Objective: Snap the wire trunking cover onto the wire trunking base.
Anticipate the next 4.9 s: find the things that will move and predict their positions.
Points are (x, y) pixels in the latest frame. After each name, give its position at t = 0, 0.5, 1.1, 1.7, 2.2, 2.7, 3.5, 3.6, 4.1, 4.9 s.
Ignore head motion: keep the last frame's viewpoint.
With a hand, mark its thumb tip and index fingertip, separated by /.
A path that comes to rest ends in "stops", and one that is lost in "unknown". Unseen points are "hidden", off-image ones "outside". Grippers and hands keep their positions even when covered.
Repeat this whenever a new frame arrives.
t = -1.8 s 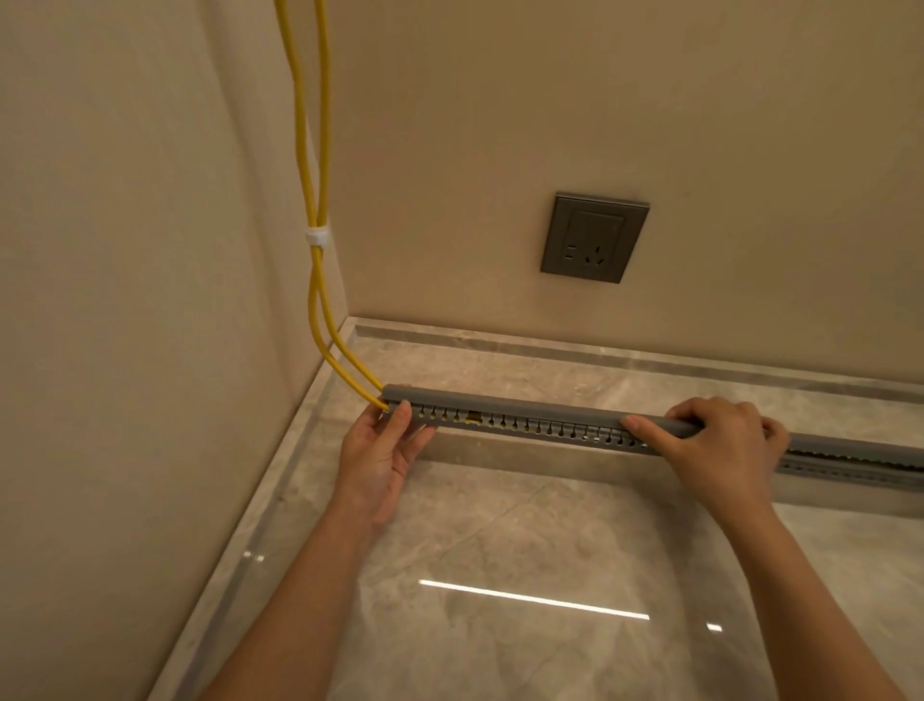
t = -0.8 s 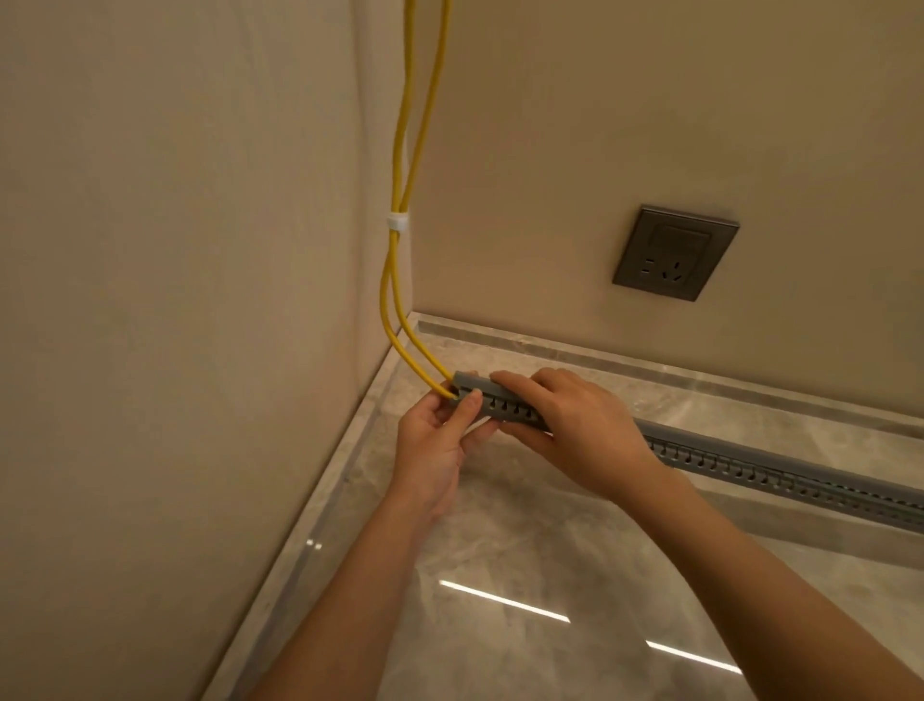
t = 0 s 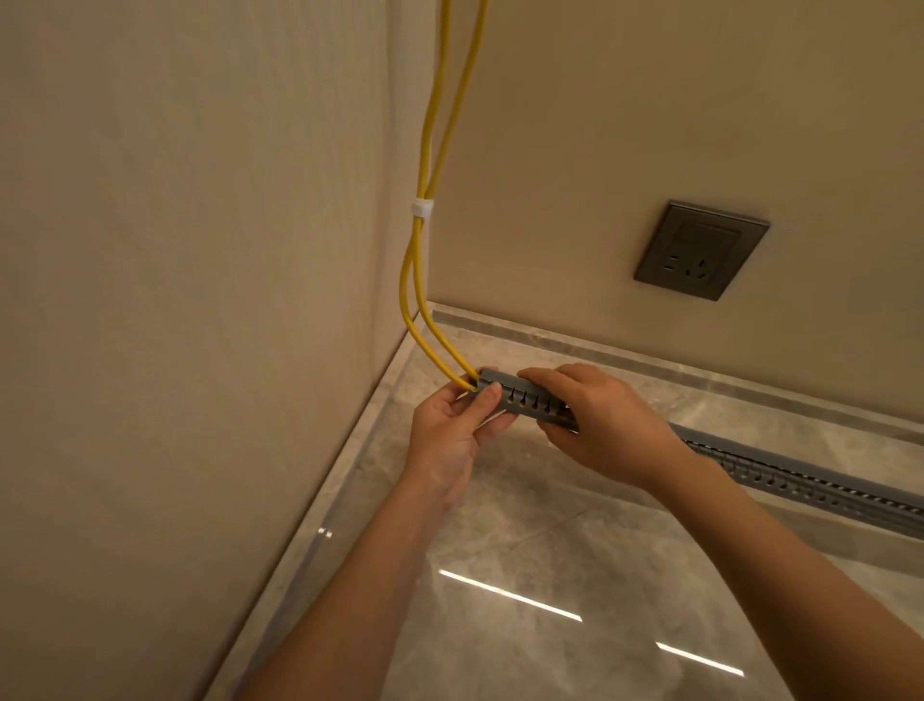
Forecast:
gray solid trunking cover: (700, 439) (687, 430) (692, 429) (707, 448) (721, 450) (715, 452) (719, 456) (719, 452) (748, 457) (757, 462)
gray slotted trunking base: (697, 458) (688, 449) (689, 448) (706, 466) (718, 468) (713, 470) (717, 474) (717, 470) (749, 475) (760, 482)
left hand: (494, 386)/(497, 371) (495, 379)/(496, 367) (495, 377)/(498, 370) (503, 404)/(520, 381) (513, 389)/(522, 389) (511, 402)/(519, 405) (507, 393)/(517, 390) (517, 395)/(528, 390) (561, 414)/(554, 396) (616, 434)/(612, 414)
right hand: (539, 413)/(517, 369) (545, 413)/(520, 364) (548, 408)/(545, 379) (543, 405)/(542, 394) (552, 401)/(550, 394) (550, 405)/(551, 408) (590, 428)/(589, 417) (592, 426)/(588, 414) (619, 439)/(618, 418) (627, 436)/(631, 429)

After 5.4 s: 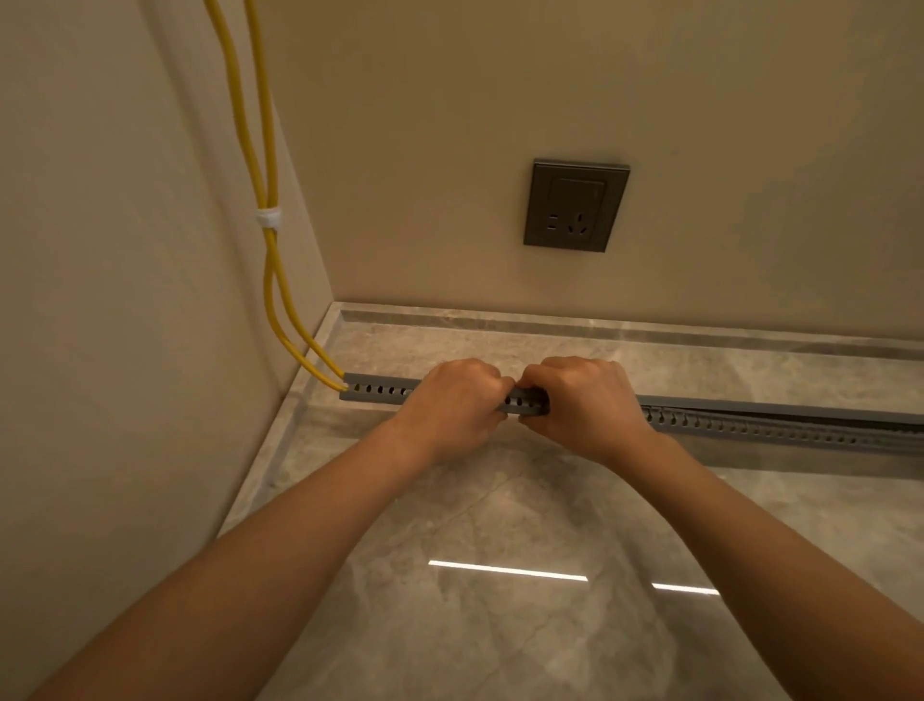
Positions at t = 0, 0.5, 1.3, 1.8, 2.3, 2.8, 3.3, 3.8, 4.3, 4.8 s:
gray solid trunking cover: (647, 402) (662, 402) (646, 409) (642, 408) (638, 408) (646, 411) (647, 410) (648, 411) (666, 411) (671, 409)
gray slotted trunking base: (651, 419) (661, 421) (646, 425) (642, 426) (637, 425) (645, 427) (646, 427) (647, 429) (666, 429) (672, 424)
left hand: (512, 399)/(506, 388) (511, 401)/(504, 390) (540, 409)/(532, 387) (532, 401)/(528, 396) (534, 404)/(523, 400) (542, 408)/(529, 393) (535, 409)/(528, 395) (583, 414)/(580, 389) stops
right hand: (520, 401)/(521, 388) (579, 413)/(574, 394) (549, 414)/(550, 398) (557, 407)/(558, 400) (549, 407)/(550, 400) (581, 419)/(577, 400) (591, 416)/(588, 402) (583, 421)/(589, 407) (634, 426)/(630, 404) (642, 413)/(635, 403)

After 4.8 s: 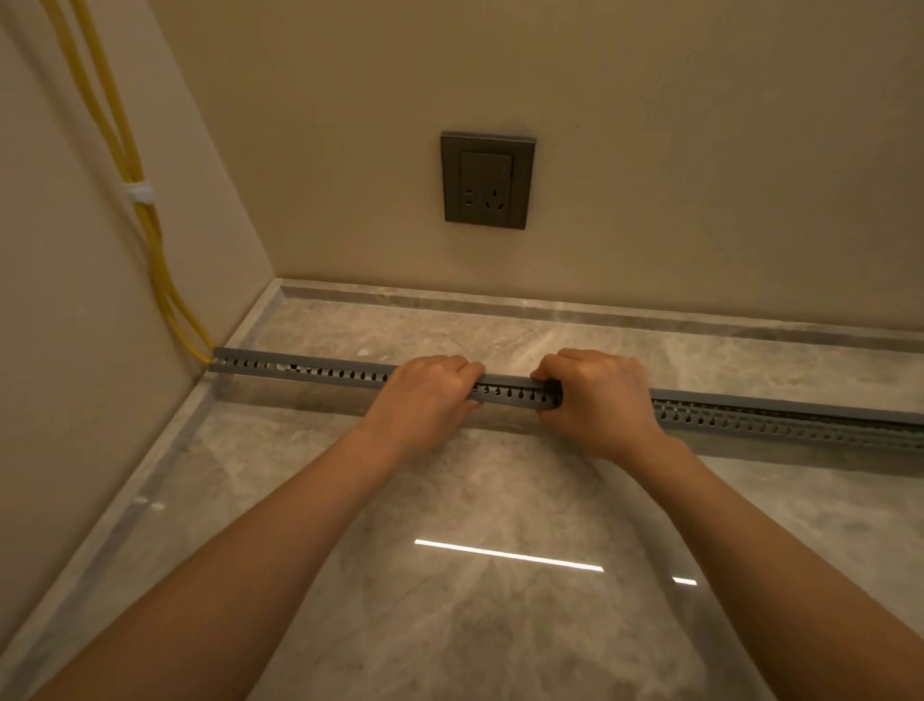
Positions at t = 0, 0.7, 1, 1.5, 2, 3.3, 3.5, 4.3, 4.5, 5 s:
gray solid trunking cover: (575, 387) (578, 386) (571, 387) (566, 389) (588, 388) (622, 396) (629, 396) (622, 402) (619, 403) (630, 402)
gray slotted trunking base: (575, 403) (576, 402) (565, 403) (563, 404) (584, 403) (620, 412) (627, 412) (621, 418) (621, 420) (629, 420)
left hand: (485, 389)/(483, 366) (526, 390)/(526, 372) (527, 386)/(526, 372) (530, 393)/(523, 375) (529, 385)/(536, 383) (563, 407)/(565, 379) (569, 406)/(566, 381) (627, 414)/(608, 393) (625, 418)/(604, 396) (622, 417)/(599, 398)
right hand: (547, 391)/(541, 382) (545, 392)/(543, 380) (548, 399)/(550, 379) (581, 420)/(582, 393) (580, 400)/(582, 395) (620, 414)/(619, 391) (617, 408)/(613, 384) (643, 432)/(639, 400) (666, 441)/(660, 403) (693, 420)/(680, 391)

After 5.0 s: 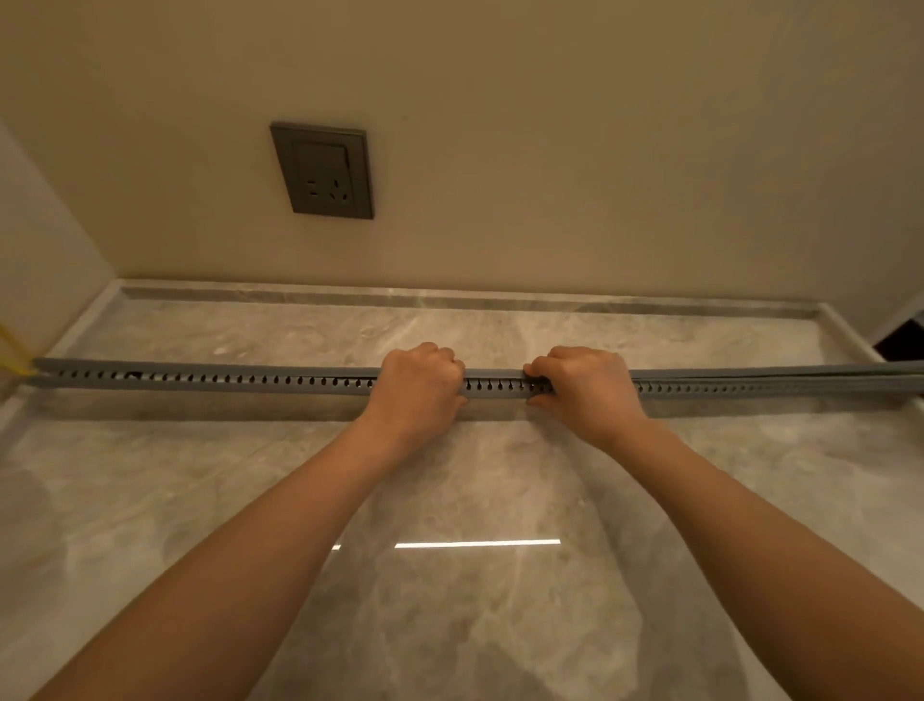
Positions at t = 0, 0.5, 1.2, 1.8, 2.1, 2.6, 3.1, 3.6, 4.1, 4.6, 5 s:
gray solid trunking cover: (476, 373) (487, 368) (489, 372) (510, 372) (511, 370) (528, 368) (538, 375) (544, 374) (555, 372) (570, 374) (569, 377)
gray slotted trunking base: (476, 389) (487, 382) (489, 387) (510, 387) (511, 385) (530, 382) (539, 389) (544, 389) (555, 386) (572, 389) (571, 392)
left hand: (470, 387)/(450, 372) (497, 375)/(498, 359) (511, 398)/(512, 389) (512, 371)/(509, 365) (518, 371)/(514, 365) (582, 381)/(572, 369) (597, 384)/(574, 366) (595, 387)/(572, 371) (589, 384)/(569, 369) (597, 384)/(575, 366) (596, 388)/(575, 373)
right hand: (528, 383)/(519, 358) (524, 379)/(524, 356) (548, 399)/(547, 374) (599, 393)/(592, 368) (592, 378)/(578, 359) (590, 383)/(581, 364) (595, 391)/(591, 370) (646, 393)/(631, 365) (662, 388)/(659, 371) (651, 394)/(648, 369) (634, 385)/(623, 368)

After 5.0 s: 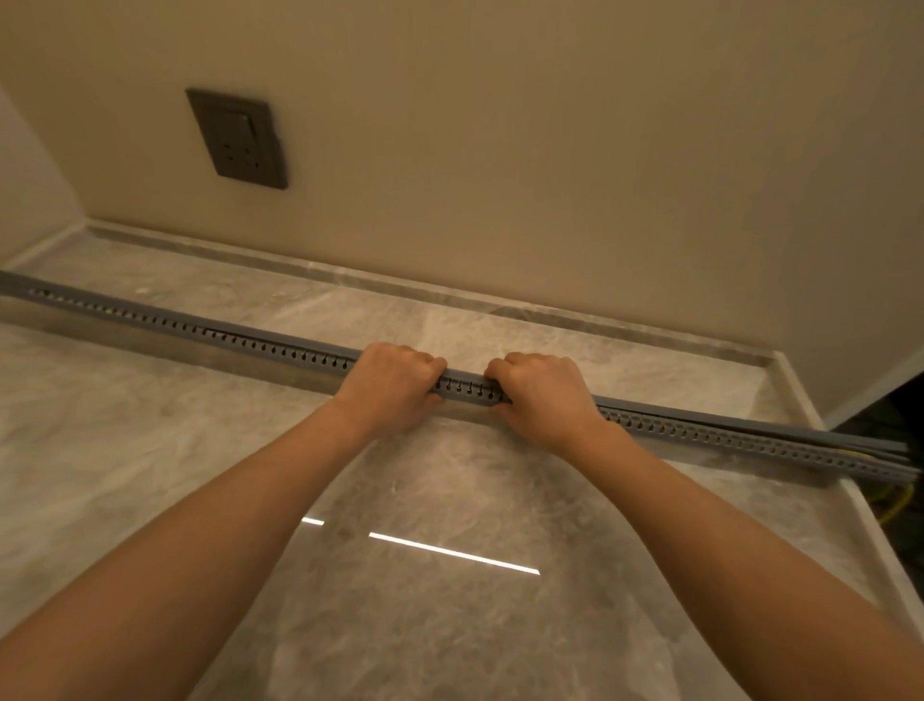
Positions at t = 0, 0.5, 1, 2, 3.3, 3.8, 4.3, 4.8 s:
gray solid trunking cover: (426, 369) (431, 368) (438, 372) (461, 371) (458, 367) (464, 369) stops
gray slotted trunking base: (424, 384) (430, 384) (437, 388) (460, 388) stops
left hand: (451, 385)/(438, 367) (449, 378)/(443, 375) (484, 381)/(480, 374) (484, 381)/(479, 373) (502, 408)/(463, 399) (524, 396)/(516, 383) (522, 391)/(511, 384) (517, 392)/(506, 386)
right hand: (491, 389)/(490, 372) (487, 391)/(491, 370) (494, 394)/(493, 378) (561, 409)/(557, 381) (546, 400)/(543, 374) (540, 400)/(549, 382) (558, 377)/(576, 396) (554, 422)/(568, 399)

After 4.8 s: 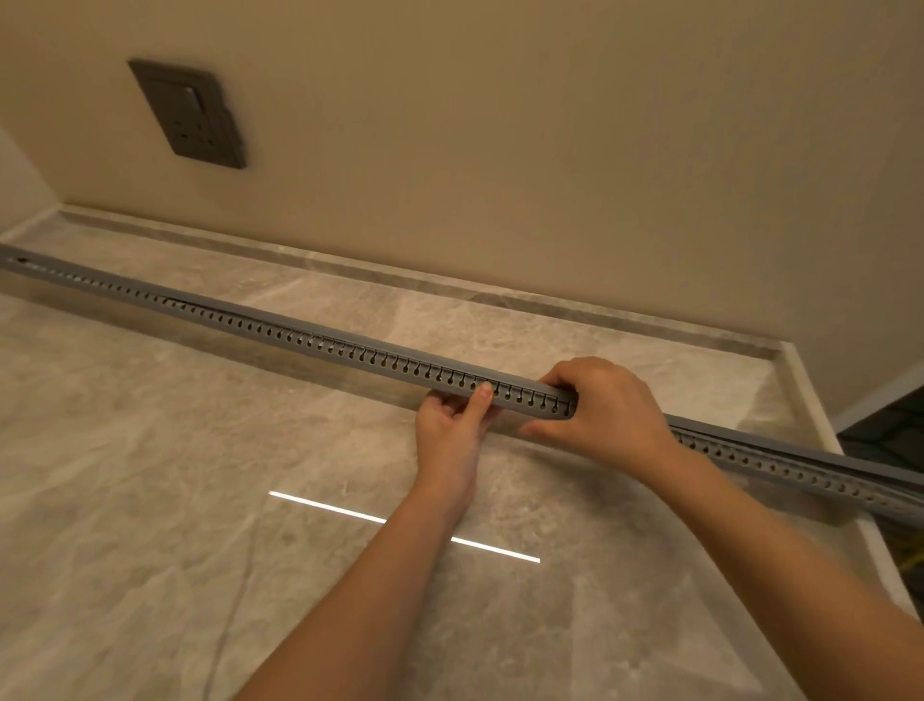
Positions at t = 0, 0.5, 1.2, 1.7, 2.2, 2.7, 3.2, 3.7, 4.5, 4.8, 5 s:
gray solid trunking cover: (430, 360) (432, 361) (442, 358) (441, 359) (449, 361) (468, 360) (457, 359) (459, 359) (476, 364) (496, 366) (505, 368)
gray slotted trunking base: (427, 376) (429, 377) (438, 373) (437, 374) (443, 375) (463, 376) (454, 375) (455, 376) (473, 379) (494, 382) (502, 384)
left hand: (484, 387)/(476, 380) (484, 385)/(475, 378) (507, 406)/(529, 381) (510, 375)/(530, 370) (502, 375)/(524, 373) (547, 384)/(540, 368) (595, 395)/(590, 379) (586, 397)/(584, 389) (596, 401)/(589, 385) (679, 426)/(676, 403) (686, 418)/(679, 402)
right hand: (520, 421)/(538, 396) (545, 414)/(552, 395) (546, 402)/(554, 388) (558, 411)/(555, 390) (608, 425)/(615, 397) (594, 417)/(603, 387) (599, 421)/(613, 402) (683, 444)/(693, 411) (685, 437)/(694, 409) stops

